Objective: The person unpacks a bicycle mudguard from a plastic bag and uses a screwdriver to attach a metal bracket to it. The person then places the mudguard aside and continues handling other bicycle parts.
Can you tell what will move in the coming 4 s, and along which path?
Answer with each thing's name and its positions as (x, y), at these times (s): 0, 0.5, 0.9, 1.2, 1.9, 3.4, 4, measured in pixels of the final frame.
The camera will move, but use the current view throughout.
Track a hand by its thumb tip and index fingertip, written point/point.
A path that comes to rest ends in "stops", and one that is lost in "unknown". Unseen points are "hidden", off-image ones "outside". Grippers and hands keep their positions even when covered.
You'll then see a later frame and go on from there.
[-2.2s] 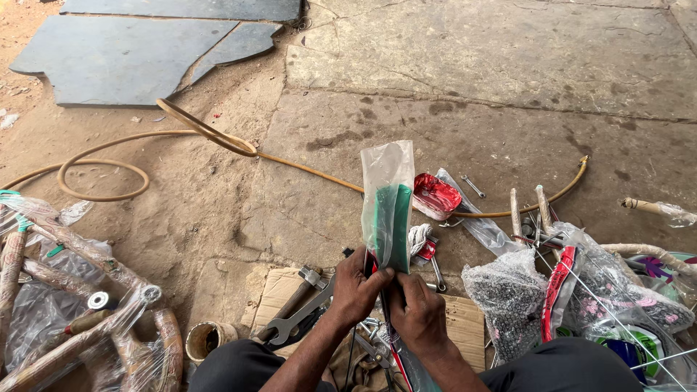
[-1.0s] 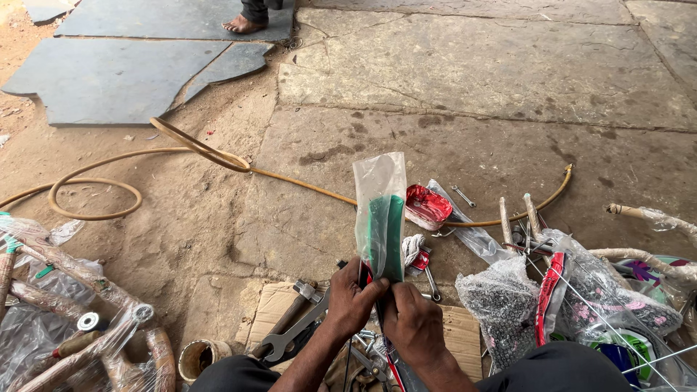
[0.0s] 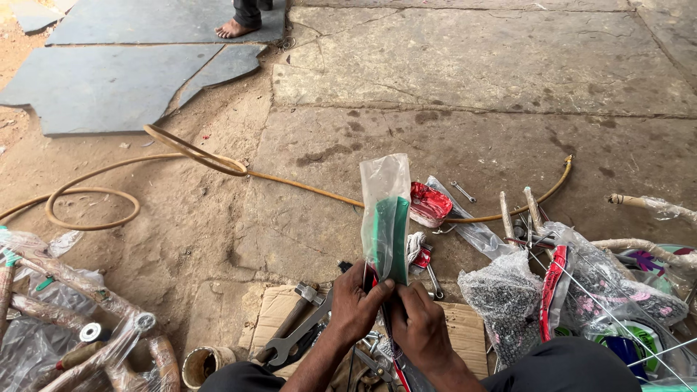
teal mudguard with red label and reflector: (399, 332) (397, 336) (397, 336) (399, 337) (398, 335) (405, 345) (454, 364)
left hand: (388, 282)/(382, 276) (392, 288)/(381, 281) (393, 287)/(383, 278) (392, 288)/(376, 274) (401, 285)/(391, 278) (376, 267)/(383, 268) (433, 261)/(440, 262)
right hand: (391, 300)/(395, 287) (388, 298)/(396, 297) (389, 301)/(398, 300) (391, 303)/(397, 296) (392, 302)/(399, 300) (382, 327)/(403, 296) (446, 309)/(452, 281)

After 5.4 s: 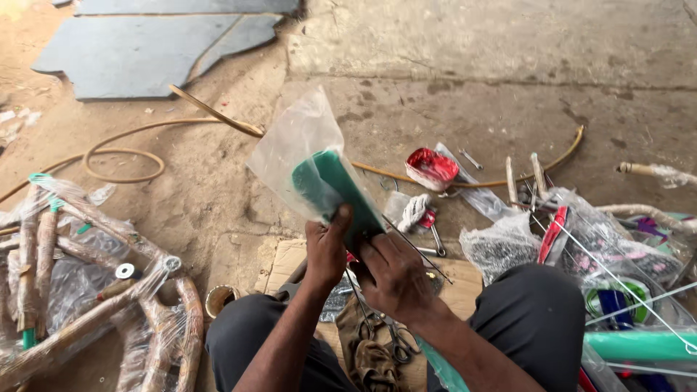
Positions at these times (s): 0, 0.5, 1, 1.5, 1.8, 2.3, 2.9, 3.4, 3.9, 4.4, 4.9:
teal mudguard with red label and reflector: (401, 299) (408, 296) (413, 304) (411, 309) (411, 312) (406, 314) (407, 314) (403, 303) (407, 320) (398, 305) (404, 303)
left hand: (343, 212)/(352, 212) (366, 215)/(363, 206) (371, 218)/(358, 195) (368, 212)/(365, 209) (373, 210)/(371, 212) (369, 212)/(367, 214) (368, 208)/(368, 212) (361, 192)/(363, 196) (361, 197)/(361, 197) (354, 200)/(353, 197) (362, 198)/(364, 199)
right hand: (363, 266)/(360, 246) (387, 250)/(391, 243) (391, 249)/(393, 245) (384, 251)/(384, 235) (383, 253)/(384, 237) (375, 257)/(367, 239) (379, 249)/(376, 230) (380, 235)/(378, 223) (362, 255)/(367, 242) (369, 237)/(368, 229) (372, 237)/(376, 230)

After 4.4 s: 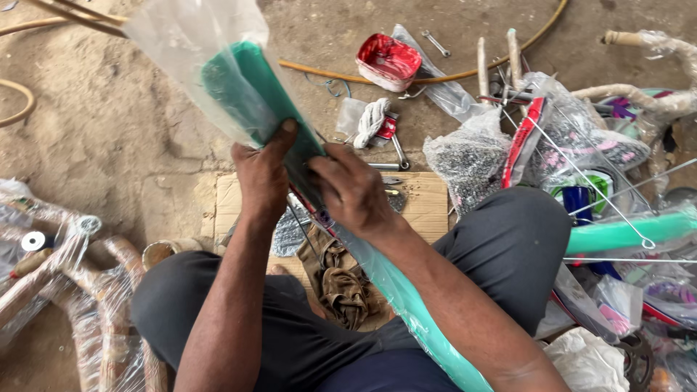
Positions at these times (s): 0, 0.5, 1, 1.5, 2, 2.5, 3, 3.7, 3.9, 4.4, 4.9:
teal mudguard with red label and reflector: (357, 242) (364, 237) (343, 236) (347, 223) (305, 216) (311, 176) (317, 203) (320, 180) (322, 179) (331, 193) (325, 187)
metal pliers: (393, 181) (393, 181) (388, 184) (400, 189) (407, 96) (437, 15) (343, 194) (296, 192) (287, 178) (279, 164) (278, 172)
left hand: (289, 126)/(289, 121) (300, 122)/(303, 121) (244, 145)/(228, 136) (282, 129)/(283, 129) (116, 113)/(117, 117) (104, 130)/(105, 133) (216, 125)/(215, 117) (225, 129)/(211, 115) (229, 125)/(213, 111) (226, 128)/(210, 113) (222, 128)/(207, 112)
right hand: (316, 170)/(312, 161) (321, 167)/(324, 159) (379, 172)/(380, 171) (400, 191)/(399, 181) (408, 87)/(408, 74) outside (331, 208)/(325, 205) (298, 226)/(295, 203) (303, 207)/(306, 180) (306, 196)/(292, 153) (290, 196)/(288, 164)

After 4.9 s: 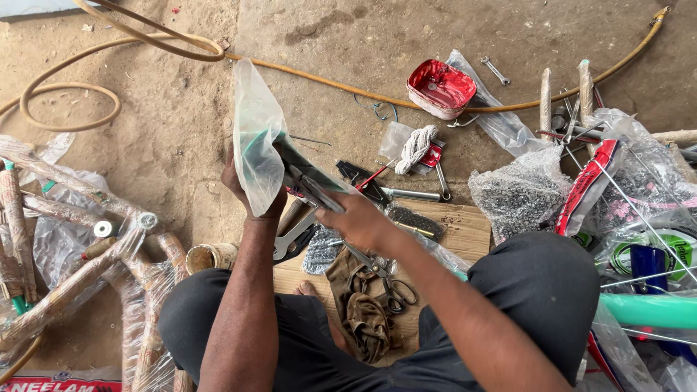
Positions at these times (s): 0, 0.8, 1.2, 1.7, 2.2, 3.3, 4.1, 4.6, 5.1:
left hand: (268, 147)/(256, 132) (277, 145)/(255, 130) (279, 144)/(262, 132) (276, 147)/(261, 134) (272, 144)/(258, 129) (280, 145)/(263, 132) stops
right hand: (324, 218)/(326, 185) (339, 214)/(341, 171) (330, 210)/(343, 168) (324, 214)/(339, 173) (313, 213)/(327, 177) (322, 216)/(334, 183) (320, 215)/(334, 179) (327, 209)/(332, 169) (327, 211)/(340, 172)

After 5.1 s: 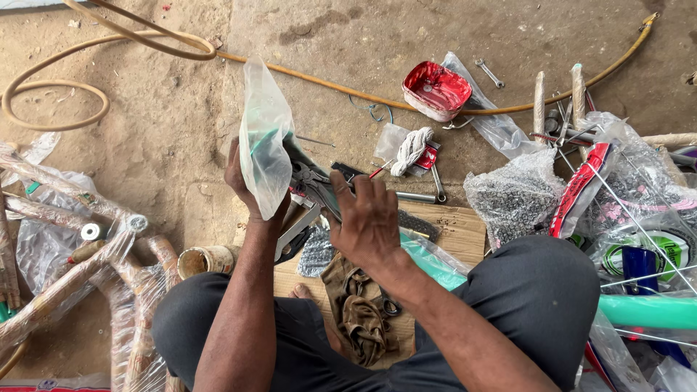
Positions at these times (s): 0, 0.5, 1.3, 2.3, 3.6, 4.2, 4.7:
teal mudguard with red label and reflector: (365, 222) (365, 221) (366, 221) (365, 219) (364, 225) (344, 192) (375, 165)
metal pliers: (320, 189) (321, 192) (322, 196) (322, 197) (423, 190) hidden hidden
left hand: (278, 147)/(261, 134) (280, 147)/(264, 133) (282, 145)/(267, 135) (282, 147)/(268, 136) (310, 161)/(294, 136) (323, 157)/(294, 109) (387, 185)/(381, 170)
right hand: (323, 213)/(336, 174) (322, 223)/(331, 182) (318, 217)/(331, 178) (317, 223)/(333, 185) (429, 196)/(430, 194) (331, 208)/(351, 174) (341, 194)/(354, 161)

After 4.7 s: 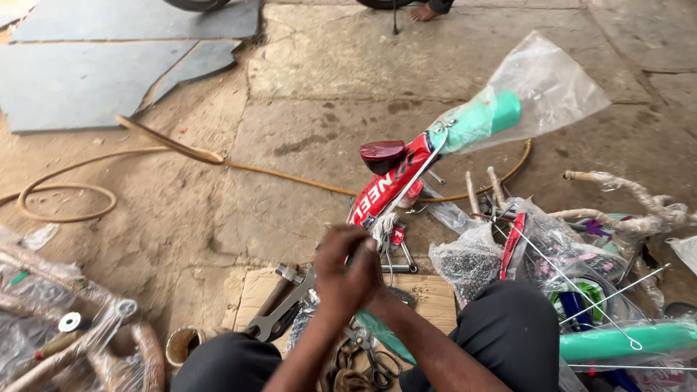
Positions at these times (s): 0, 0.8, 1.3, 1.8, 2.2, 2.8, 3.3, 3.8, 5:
teal mudguard with red label and reflector: (359, 234) (361, 232) (363, 204) (531, 276) (602, 351) (526, 305) (485, 278) (494, 279) (514, 275)
teal mudguard with wire stays: (623, 342) (623, 342) (623, 342) (623, 342) (623, 342) (623, 342) (586, 340) (572, 346) outside
left hand: (372, 243)/(366, 232) (376, 229)/(364, 207) (326, 136)/(328, 141) (504, 195)/(495, 188) (613, 292)/(601, 255) (514, 269)/(510, 256) (467, 243)/(466, 243) (481, 253)/(478, 237) (510, 249)/(511, 235)
right hand: (330, 265)/(340, 236) (329, 252)/(337, 227) (371, 239)/(375, 190) (537, 304)/(543, 272) outside/(612, 361) (550, 346)/(573, 325) (602, 349)/(625, 349) (607, 337)/(614, 330) outside

